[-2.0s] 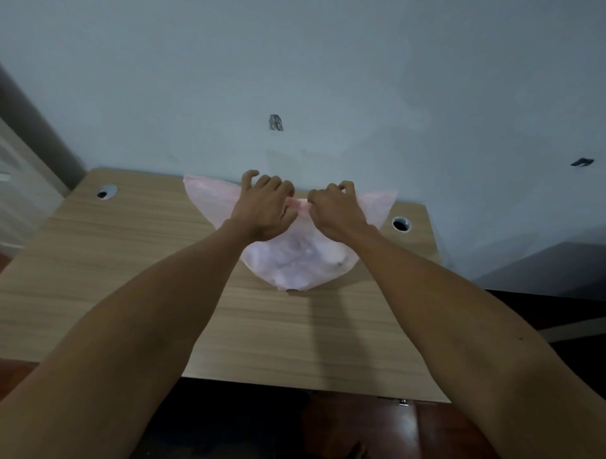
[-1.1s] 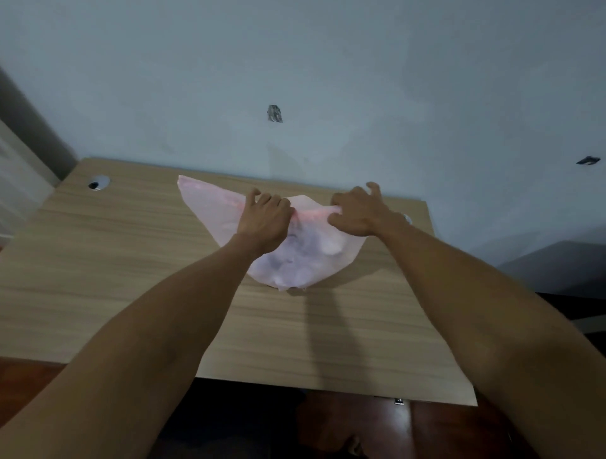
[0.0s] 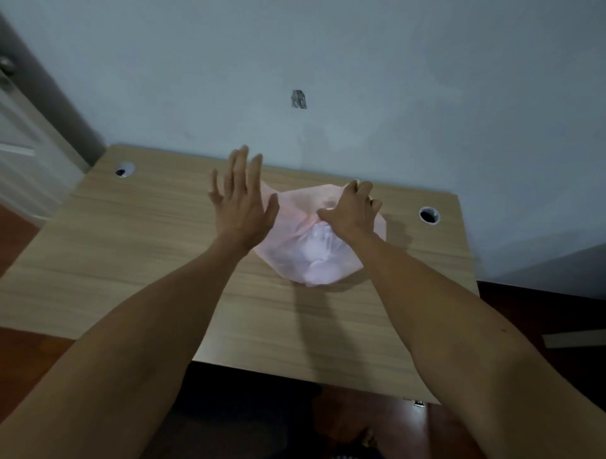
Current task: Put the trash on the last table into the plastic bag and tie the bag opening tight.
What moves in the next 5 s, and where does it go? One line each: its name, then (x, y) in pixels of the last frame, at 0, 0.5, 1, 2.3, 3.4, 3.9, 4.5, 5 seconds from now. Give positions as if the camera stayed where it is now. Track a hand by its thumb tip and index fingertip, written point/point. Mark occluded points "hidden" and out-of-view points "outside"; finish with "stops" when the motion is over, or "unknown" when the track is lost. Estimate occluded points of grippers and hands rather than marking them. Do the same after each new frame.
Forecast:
pink plastic garbage bag: (314, 235) (323, 241) (325, 243) (324, 246) (318, 248) (321, 248) (325, 232) (330, 238)
left hand: (273, 197)/(253, 157) (320, 191)/(315, 198) (327, 178)/(322, 192) (311, 190)/(311, 199) (314, 192)/(307, 203) (326, 196)/(319, 205) (287, 192)/(279, 201) (326, 166)/(322, 188)
right hand: (318, 213)/(354, 190) (328, 217)/(362, 180) (349, 199)/(345, 194) (332, 193)/(333, 199) (334, 219)/(334, 199) (335, 213)/(330, 206) (365, 211)/(373, 224) (349, 194)/(349, 198)

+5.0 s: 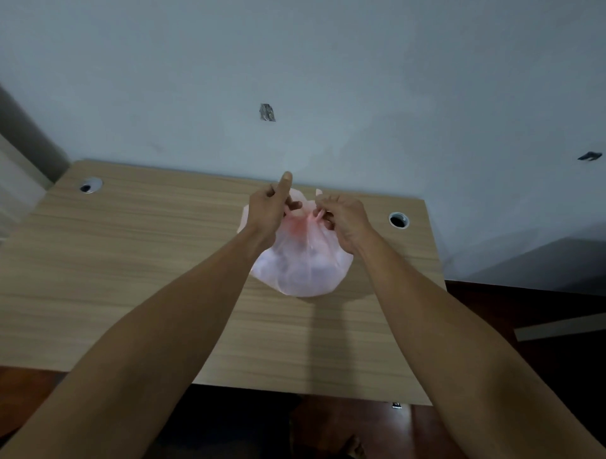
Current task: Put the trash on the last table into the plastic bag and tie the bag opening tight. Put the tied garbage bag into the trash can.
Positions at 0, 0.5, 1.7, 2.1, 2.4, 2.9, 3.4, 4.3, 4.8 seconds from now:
pink plastic garbage bag: (299, 247) (303, 259) (301, 262) (297, 254) (295, 255) (282, 252) (281, 255) (164, 258) outside
left hand: (292, 177)/(289, 198) (311, 215)/(308, 213) (300, 225)/(299, 227) (296, 207)/(290, 212) (292, 209)/(290, 220) (253, 218)/(244, 224) (242, 229)/(230, 238) (72, 243)/(71, 243) outside
right hand: (316, 203)/(316, 207) (318, 219)/(319, 210) (314, 219)/(313, 216) (323, 213)/(321, 224) (302, 224)/(310, 235) (310, 230)/(318, 234) (311, 234)/(331, 227) (211, 221)/(231, 202) outside

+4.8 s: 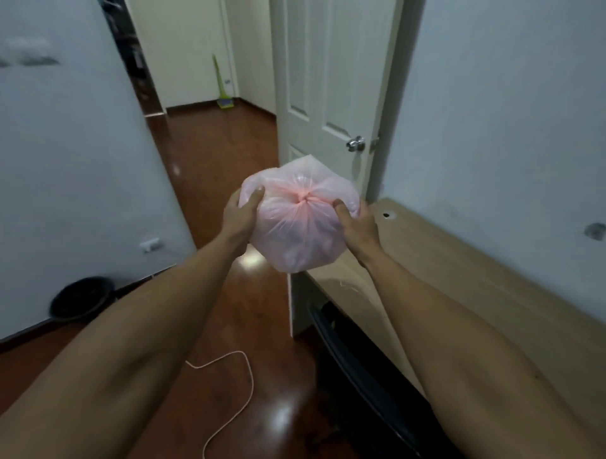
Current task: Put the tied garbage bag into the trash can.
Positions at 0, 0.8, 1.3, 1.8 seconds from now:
pink plastic garbage bag: (299, 214) (43, 233) (31, 228) (50, 262)
left hand: (262, 188)/(253, 187) outside outside (16, 260)/(25, 269)
right hand: (337, 199)/(347, 195) (67, 206)/(88, 204) (51, 206)/(67, 205) (62, 247)/(79, 244)

